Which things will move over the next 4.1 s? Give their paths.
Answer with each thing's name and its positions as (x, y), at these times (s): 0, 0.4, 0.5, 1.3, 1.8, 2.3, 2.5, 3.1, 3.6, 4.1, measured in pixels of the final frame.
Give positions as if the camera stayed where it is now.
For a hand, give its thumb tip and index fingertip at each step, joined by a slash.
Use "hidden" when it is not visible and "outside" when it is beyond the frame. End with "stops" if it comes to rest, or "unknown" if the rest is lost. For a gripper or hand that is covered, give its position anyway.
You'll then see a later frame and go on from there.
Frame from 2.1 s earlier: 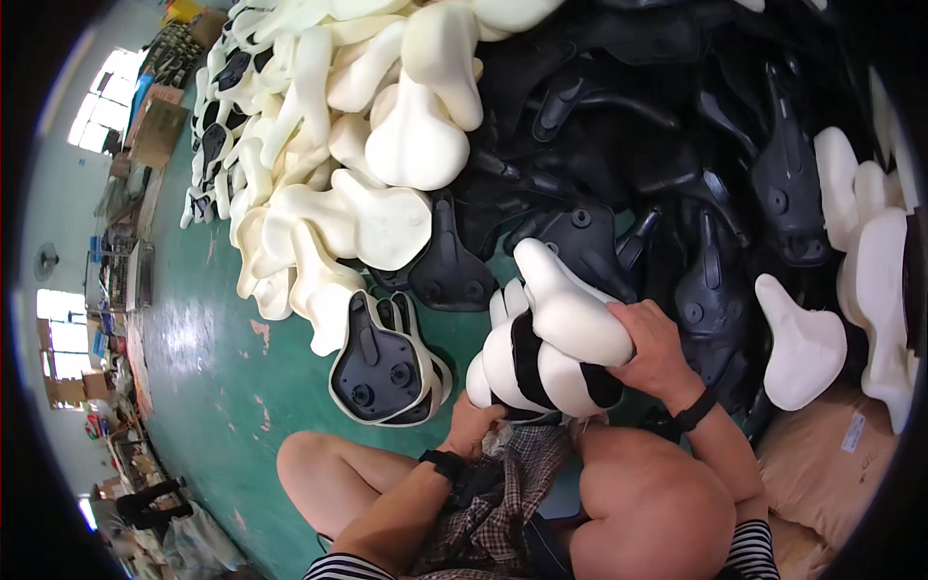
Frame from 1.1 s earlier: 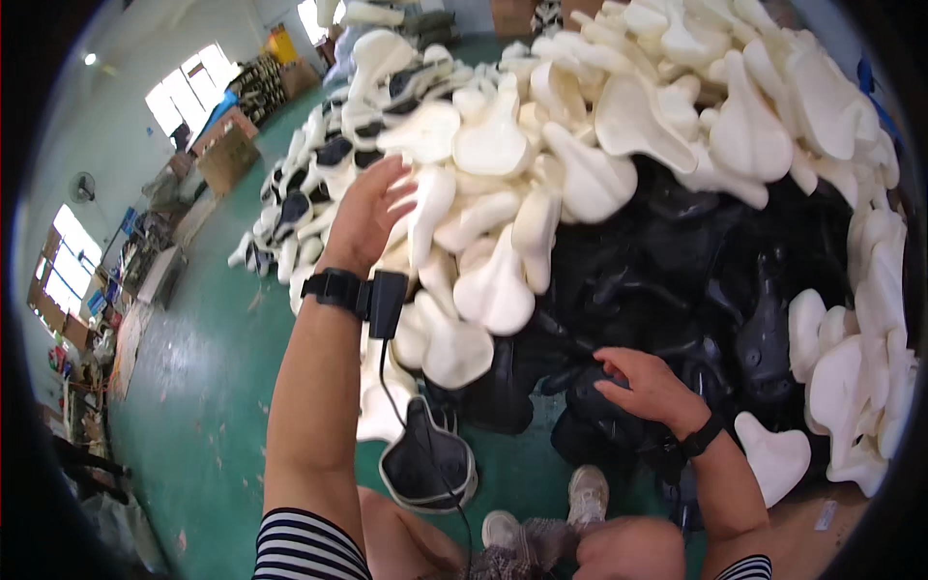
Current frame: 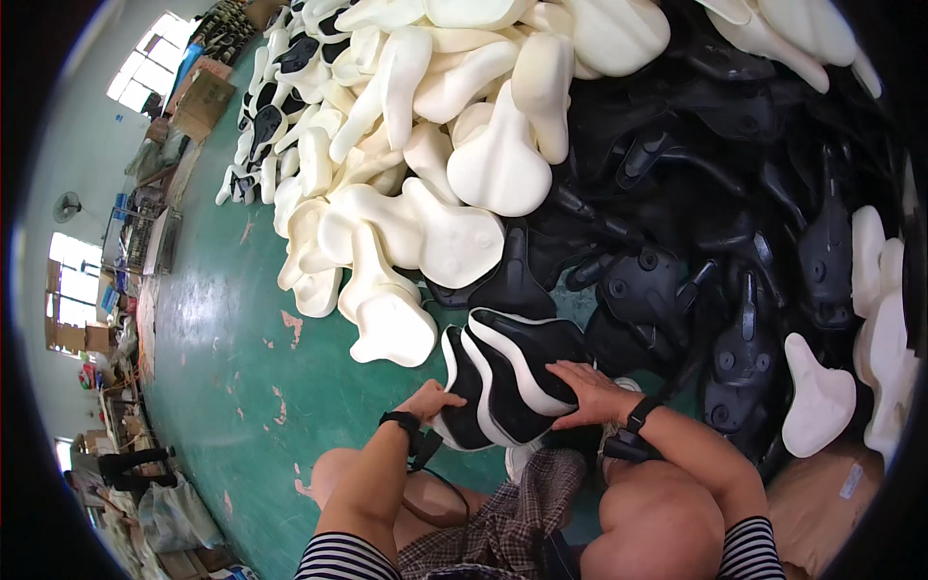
stack of foam-padded saddle shells: (505, 380) (546, 424) (540, 405) hidden hidden hidden hidden hidden hidden hidden
white foam saddle pad: (816, 399) (816, 399) (816, 399) (816, 399) (805, 376) (615, 283) (615, 283) (608, 318) (631, 328) (672, 275)
black plastic saddle shell: (742, 355) (742, 355) (742, 355) (742, 355) (742, 355) (742, 355) (733, 345) (741, 321) (748, 301) (691, 314)
left hand: (466, 398)/(456, 400) (509, 442)/(517, 443) (489, 418)/(498, 412) (581, 359)/(578, 352) (663, 383)/(660, 369) (599, 344)/(599, 341) (613, 354)/(611, 345) (592, 277)/(613, 250) (572, 306)/(571, 297) (616, 294)/(635, 295)
right hand: (557, 425)/(550, 365) (594, 422)/(566, 384) (588, 394)/(553, 345) (732, 418)/(734, 412) (750, 412)/(744, 407) (731, 419)/(736, 422) (704, 411)/(709, 412) (760, 346)/(762, 339) (777, 319)/(776, 305) (720, 313)/(724, 295)

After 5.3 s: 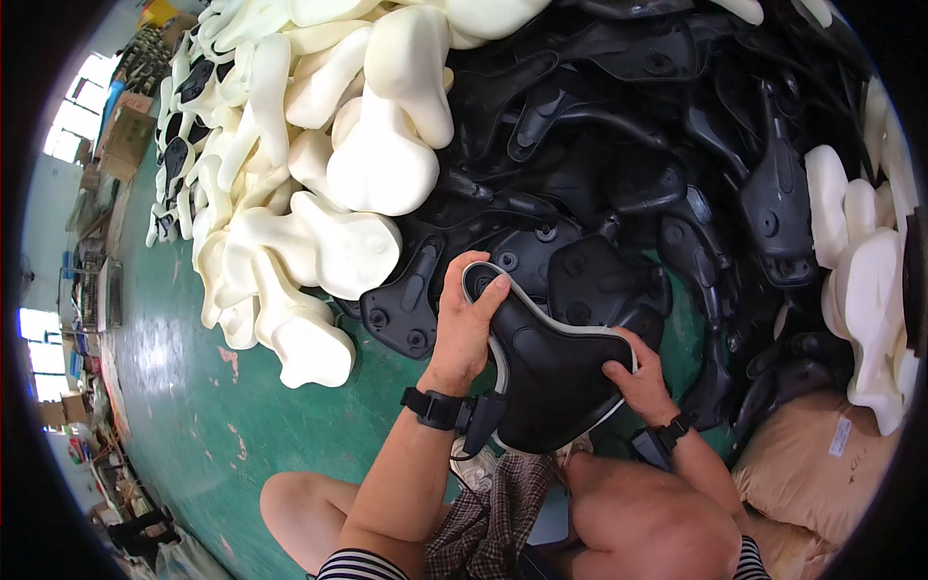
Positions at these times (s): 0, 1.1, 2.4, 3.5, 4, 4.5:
white foam saddle pad: (558, 328) (503, 395) stops
black plastic saddle shell: (551, 370) (473, 416) stops
white foam saddle pad: hidden hidden (461, 269) (456, 331) (484, 299) (434, 359)
white foam saddle pad: hidden hidden (694, 450) (673, 452) (624, 312) (624, 312)
bunch of white foam saddle pads: (863, 275) (866, 284) (789, 293) stops
left hand: (506, 280)/(492, 260) (457, 330)/(458, 322) (411, 294)/(446, 299) (452, 378)/(455, 362) (488, 381)/(494, 365) (430, 411)/(426, 424)
right hand: (601, 366)/(608, 331) (808, 337)/(820, 335) (637, 436)/(636, 430) (691, 464)/(682, 466) (666, 512)/(660, 511) outside/(601, 562)

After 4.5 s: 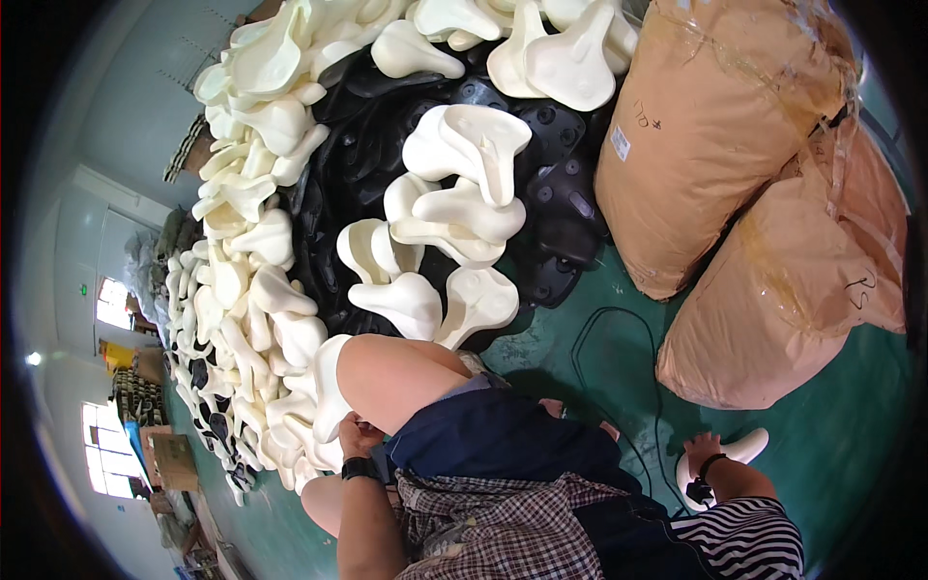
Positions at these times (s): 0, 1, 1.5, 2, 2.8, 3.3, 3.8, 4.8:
white foam saddle pad: (334, 380) (345, 384) (351, 382) (352, 402) (284, 353) (318, 353) (322, 332) (350, 352)
black plastic saddle shell: hidden hidden hidden (396, 358) (297, 323) (342, 345) (347, 353) (378, 369)
white foam saddle pad: (402, 303) (402, 303) (388, 325) (294, 364) stops
white foam saddle pad: (721, 461) (312, 303) stops
left hand: (361, 410)/(358, 415) (360, 410)/(363, 403) (357, 404)/(357, 397) (353, 423)/(354, 420) (287, 346)/(301, 341) (328, 358)/(347, 350) (331, 363)/(347, 356) (333, 373)/(328, 373)
right hand: (691, 474)/(687, 449) (393, 217)/(398, 188) (415, 310)/(415, 285) (400, 373)/(403, 363) (315, 291)/(309, 284) (345, 313)/(335, 314) (354, 322)/(340, 314) (395, 335)/(397, 334)

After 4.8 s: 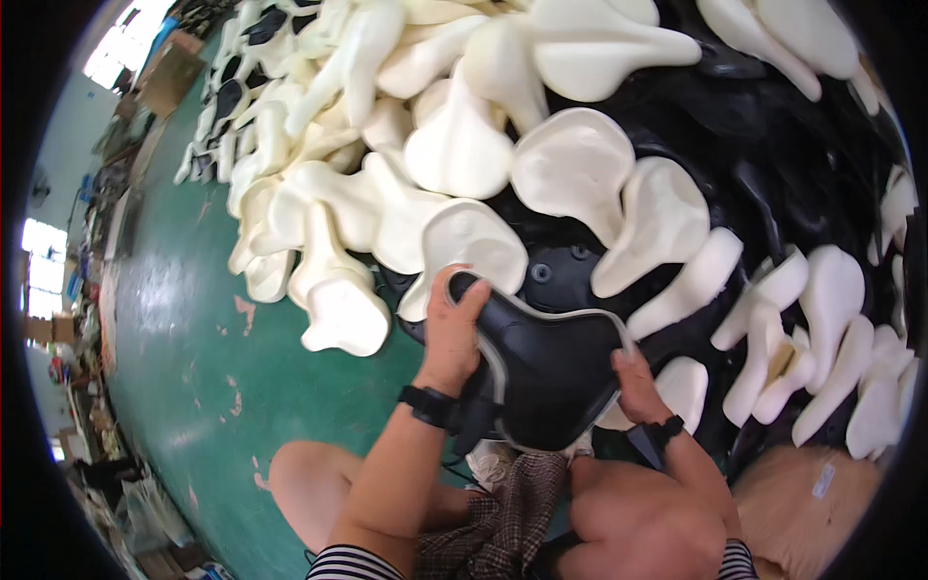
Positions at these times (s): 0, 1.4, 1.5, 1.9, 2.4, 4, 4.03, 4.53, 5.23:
white foam saddle pad: (551, 313) (505, 401) (505, 401) (505, 401) (505, 401) (505, 401) (505, 401) (505, 401) hidden
black plastic saddle shell: (548, 365) (482, 412) (482, 412) (482, 412) (482, 412) (482, 412) (482, 412) (482, 412) hidden
white foam saddle pad: (470, 246) (452, 252) (448, 260) (563, 318) (575, 309) (558, 321) (560, 321) (501, 382) hidden
black plastic saddle shell: hidden (625, 346) (632, 341) (603, 333) (568, 349) (553, 370) (555, 370) (466, 415) (486, 423)
white foam saddle pad: (692, 280) (692, 280) (692, 280) (692, 280) (692, 280) (692, 280) (692, 280) (666, 285) (531, 320)
left hand: (481, 289)/(468, 270) (437, 294)/(437, 290) (416, 295)/(411, 292) (512, 329)/(519, 315) (536, 327)/(541, 316) (492, 272)/(490, 259) (494, 274)/(492, 261) (450, 329)/(440, 311) (470, 345)/(474, 312)
right hand: (610, 354)/(599, 335) (675, 344)/(686, 311) (689, 342)/(697, 310) (652, 325)/(653, 293) (607, 329)/(613, 304) (619, 352)/(614, 323) (619, 352)/(615, 324) (672, 288)/(665, 269) (665, 327)/(660, 333)

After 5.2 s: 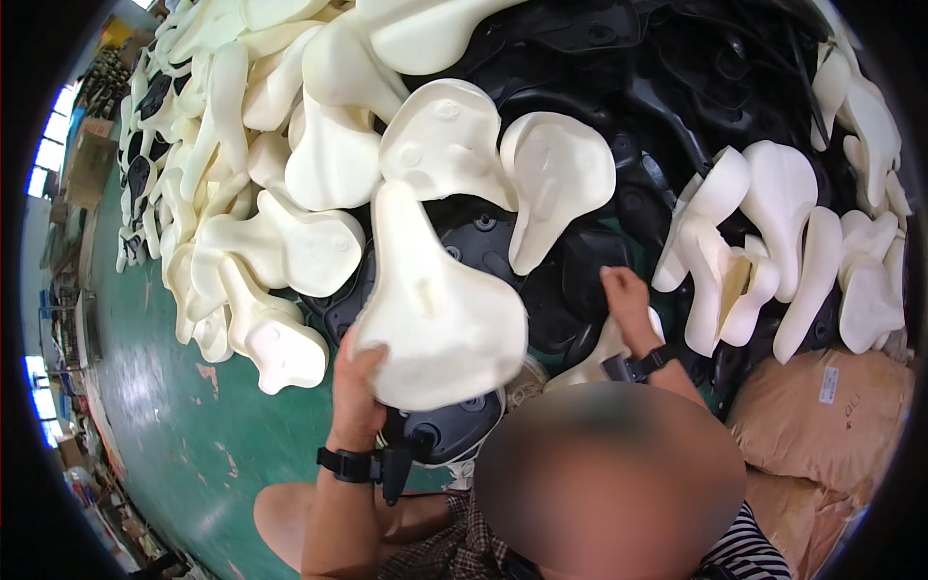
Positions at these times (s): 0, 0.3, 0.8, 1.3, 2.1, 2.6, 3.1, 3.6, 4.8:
white foam saddle pad: (435, 312) (400, 305) (405, 305) (429, 268) (449, 283) (429, 306) (430, 300) (445, 295) (431, 378)
black plastic saddle shell: (597, 264) (596, 261) (630, 276) (500, 282) (477, 341) (464, 355) (458, 354) (474, 347) (426, 429)
white foam saddle pad: (557, 174) (557, 174) (557, 174) (557, 174) (557, 174) (557, 174) (557, 174) (557, 174) (548, 198)
left hand: (381, 353)/(382, 318) (340, 332)/(354, 312) (352, 332)/(359, 314) (400, 309)/(431, 282) (373, 275)/(364, 245) (383, 287)/(351, 249) (329, 282)/(356, 269) (368, 286)/(363, 263) (351, 332)/(329, 279)
right hand: (596, 274)/(594, 282) (606, 249)/(619, 222) (694, 271)/(696, 262) (575, 257)/(565, 238) (562, 310)/(557, 272) (555, 323)/(545, 282) (560, 311)/(543, 276) (572, 304)/(555, 276) (610, 189)/(610, 179)

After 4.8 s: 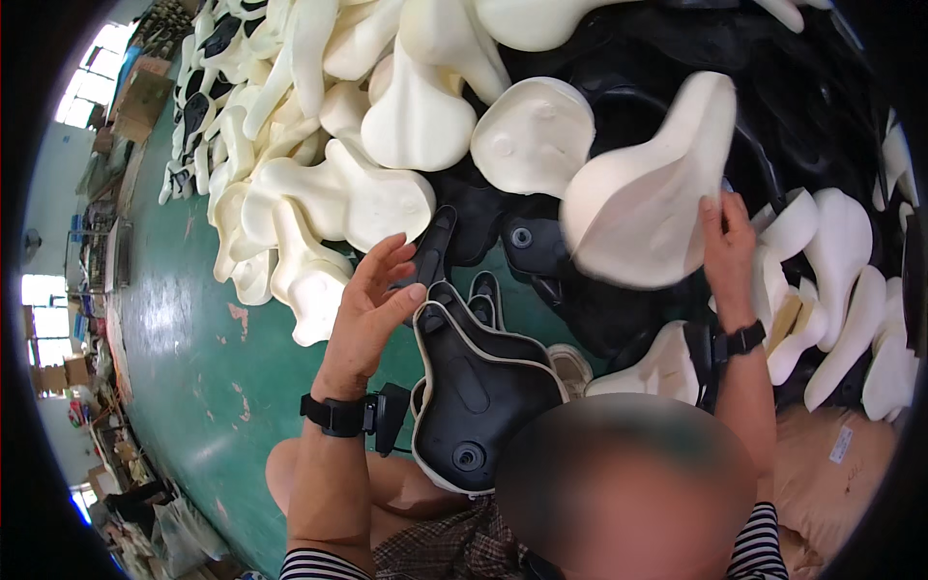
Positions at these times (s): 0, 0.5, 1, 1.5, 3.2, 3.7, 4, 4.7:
white foam saddle pad: (648, 200) (434, 260) (441, 265) (505, 248) (479, 258) (462, 229) (468, 220) (437, 216)
black plastic saddle shell: hidden (642, 294) (624, 287) (565, 271) (490, 329) (487, 307) (493, 315) (474, 281)
left hand: (426, 297)/(408, 238) (383, 299)/(381, 261) (373, 283)/(384, 261) (468, 287)/(485, 258) (361, 240)/(348, 217) (390, 261)/(424, 251) (409, 270)/(444, 263) (362, 249)/(349, 240)
right hand: (701, 204)/(702, 195) (649, 312)/(661, 302) (653, 302)/(656, 289) (637, 256)/(637, 229) (595, 301)/(578, 243) (601, 265)/(571, 224) (618, 261)/(572, 225) (571, 279)/(528, 272)

